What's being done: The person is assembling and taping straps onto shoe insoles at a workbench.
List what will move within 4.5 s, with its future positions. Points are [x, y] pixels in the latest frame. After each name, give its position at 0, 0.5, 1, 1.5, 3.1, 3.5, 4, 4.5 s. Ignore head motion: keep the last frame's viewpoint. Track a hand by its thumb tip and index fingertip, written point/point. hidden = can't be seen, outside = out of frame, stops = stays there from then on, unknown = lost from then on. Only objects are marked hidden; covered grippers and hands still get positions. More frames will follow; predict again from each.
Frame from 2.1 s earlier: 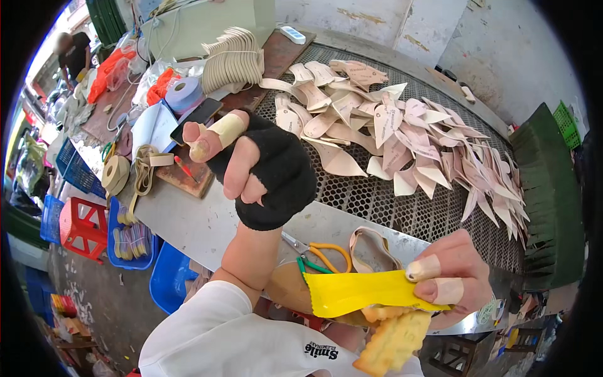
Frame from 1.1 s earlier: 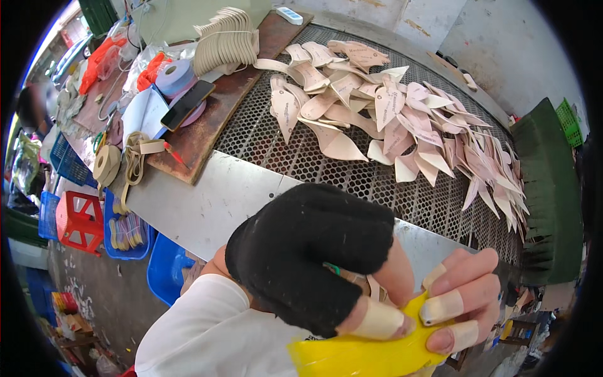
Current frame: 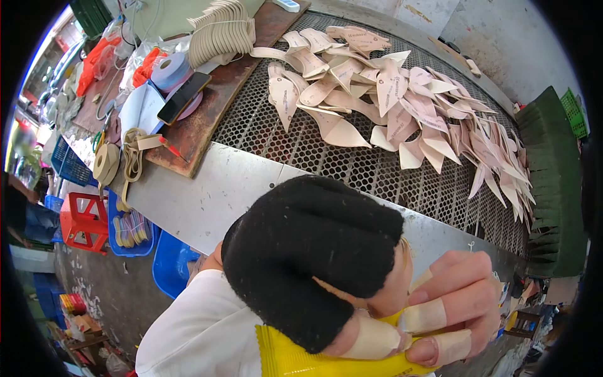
yellow cracker packet: [334, 363] [362, 351] [377, 349] [391, 227] [252, 247] [248, 226] [251, 229] [220, 321]
left hand: outside/[407, 338] outside/[381, 370] outside/[365, 364] [417, 268]/[433, 209] [243, 247]/[253, 233] [239, 229]/[251, 209] [239, 231]/[242, 219] [209, 328]/[214, 305]
right hand: [399, 358]/[400, 366] [399, 341]/[399, 349] [388, 342]/[382, 351] [428, 256]/[440, 226] [410, 243]/[418, 216] [362, 275]/[373, 253] [379, 271]/[389, 258] [384, 264]/[390, 252]

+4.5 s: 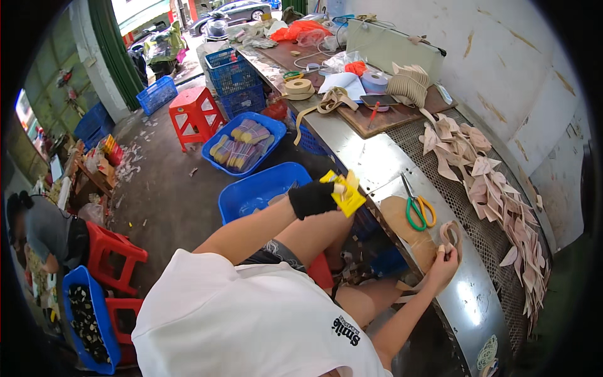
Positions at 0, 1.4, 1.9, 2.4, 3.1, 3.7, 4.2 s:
yellow cracker packet: [345, 194] [410, 141] [456, 134] [469, 140] [458, 134] [461, 129] [460, 129]
beige shoe strap: [449, 245] [446, 232] [444, 227] [435, 233] [448, 222] [441, 224] [444, 225]
left hand: [340, 188]/[349, 184] [401, 133]/[412, 137] [442, 126]/[455, 138] [470, 142]/[474, 145] [468, 135]/[464, 142] [465, 130]/[462, 136] [463, 131]/[461, 136]
right hand: [442, 246]/[446, 246] [458, 184]/[460, 176] [473, 165]/[478, 163] [469, 179]/[475, 173] [462, 184]/[468, 171] [459, 188]/[466, 171] [457, 191]/[466, 174]

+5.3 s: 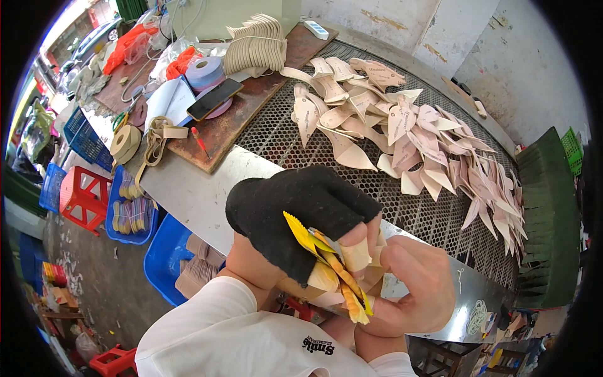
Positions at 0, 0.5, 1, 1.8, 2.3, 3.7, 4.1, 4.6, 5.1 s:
yellow cracker packet: [329, 261] [336, 249] [351, 236] [393, 319] [369, 194] [399, 163] [400, 163] [393, 178] [390, 210]
beige shoe strap: [369, 279] [369, 274] [357, 275] [401, 232] [375, 254] [385, 244] [387, 243] [388, 244] [390, 251]
left hand: [335, 283]/[343, 260] [329, 293]/[353, 260] [353, 277]/[369, 228] [350, 338]/[358, 332] [381, 229]/[380, 188] [375, 167]/[381, 151] [378, 163]/[383, 155] [367, 180]/[369, 159] [373, 195]/[376, 187]
right hand: [370, 297]/[380, 269] [365, 294]/[377, 266] [373, 250]/[398, 231] [384, 254]/[400, 229] [385, 242]/[408, 223] [400, 208]/[410, 205] [400, 207]/[406, 201] [401, 210]/[406, 202] [417, 223]/[419, 200]

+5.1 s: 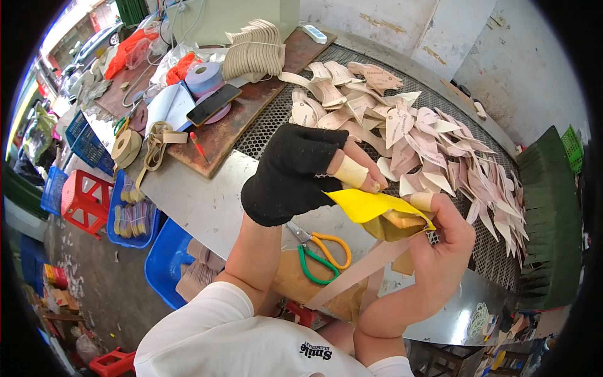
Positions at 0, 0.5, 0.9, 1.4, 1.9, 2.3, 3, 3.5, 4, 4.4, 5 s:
yellow cracker packet: [383, 213] [378, 208] [370, 226] [357, 235] [352, 248] [351, 252] [338, 282] [335, 305] [331, 305] [348, 278] [288, 203]
beige shoe strap: [384, 254] [384, 257] [380, 271] [370, 277] [347, 287] [345, 290] [394, 232] [393, 242] [389, 243] [317, 301] [292, 264]
left hand: [364, 198]/[366, 190] [364, 194]/[365, 188] [357, 209]/[359, 203] [343, 234]/[354, 212] [338, 237]/[352, 220] [339, 237]/[343, 223] [315, 280]/[339, 249] [338, 301]/[332, 270] [324, 306]/[329, 272] [325, 262]/[341, 239] [142, 129]/[139, 131]
right hand: [412, 226]/[413, 203] [403, 233]/[408, 212] [394, 246]/[399, 223] [391, 254]/[395, 227] [388, 259]/[389, 230] [388, 261]/[390, 232] [371, 273]/[381, 240] [368, 283]/[377, 256] [364, 280]/[373, 255] [356, 270]/[370, 241] [293, 227]/[310, 217]

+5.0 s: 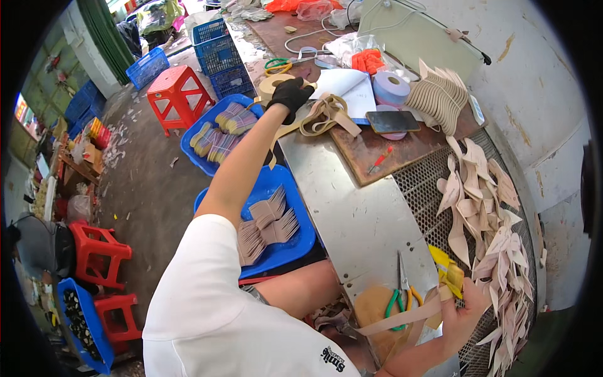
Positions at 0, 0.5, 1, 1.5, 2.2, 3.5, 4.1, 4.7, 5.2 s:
yellow cracker packet: [448, 270] [449, 273] [442, 276] [439, 277] [444, 283] [441, 307] [440, 309] [452, 297] [461, 297]
beige shoe strap: [420, 313] [425, 307] [420, 311] [416, 313] [421, 320] [426, 338] [425, 343] [430, 338] [434, 339]
white clipboard page: [340, 87] [350, 87] [346, 85] [351, 91] [354, 93] [358, 95] [360, 94] [378, 113] [378, 113]
left hand: [316, 91]/[307, 88] [334, 86]/[314, 87] [333, 83]/[310, 76] [352, 127]/[354, 106] [352, 133]/[356, 110] [352, 134]/[358, 110] [351, 133]/[358, 109] [380, 199]/[392, 174] [440, 317]/[464, 278]
right hand: [444, 290]/[453, 288] [444, 287]/[453, 285] [440, 291]/[450, 288] [439, 295]/[450, 292] [444, 303]/[456, 298] [444, 326]/[454, 309] [444, 330]/[455, 313] [449, 324]/[461, 312] [456, 323]/[467, 313]

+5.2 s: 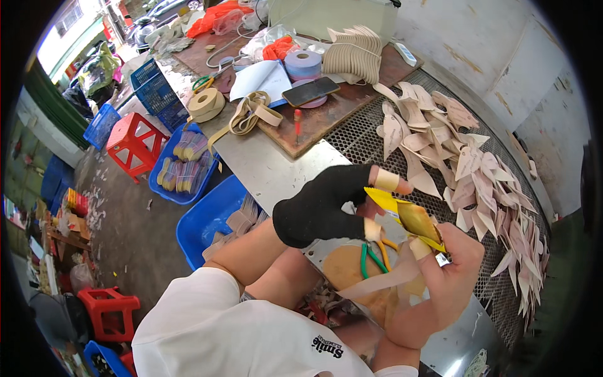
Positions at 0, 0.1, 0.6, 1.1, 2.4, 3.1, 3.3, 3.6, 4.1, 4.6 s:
yellow cracker packet: [408, 218] [401, 216] [390, 249] [389, 286] [409, 373] [413, 372] [426, 372] [415, 363] [383, 361] [411, 366]
beige shoe strap: [396, 276] [396, 276] [397, 287] [396, 318] [407, 264] [407, 266] [405, 265] [404, 256] [426, 247] [401, 280]
left hand: [380, 244]/[398, 195] [389, 240]/[404, 200] [387, 254]/[396, 237] [388, 271]/[403, 254] outside/[389, 363] outside/[390, 366] outside/[393, 363] [377, 371]/[390, 356] [381, 365]/[400, 357] outside/[384, 372]
right hand: [415, 249]/[427, 235] [413, 248]/[426, 235] [413, 261]/[421, 244] [418, 267]/[425, 249] [409, 265]/[414, 249] [409, 264]/[414, 251] [408, 266]/[413, 251] [408, 264]/[413, 249] [412, 263]/[420, 249] [406, 266]/[413, 251]

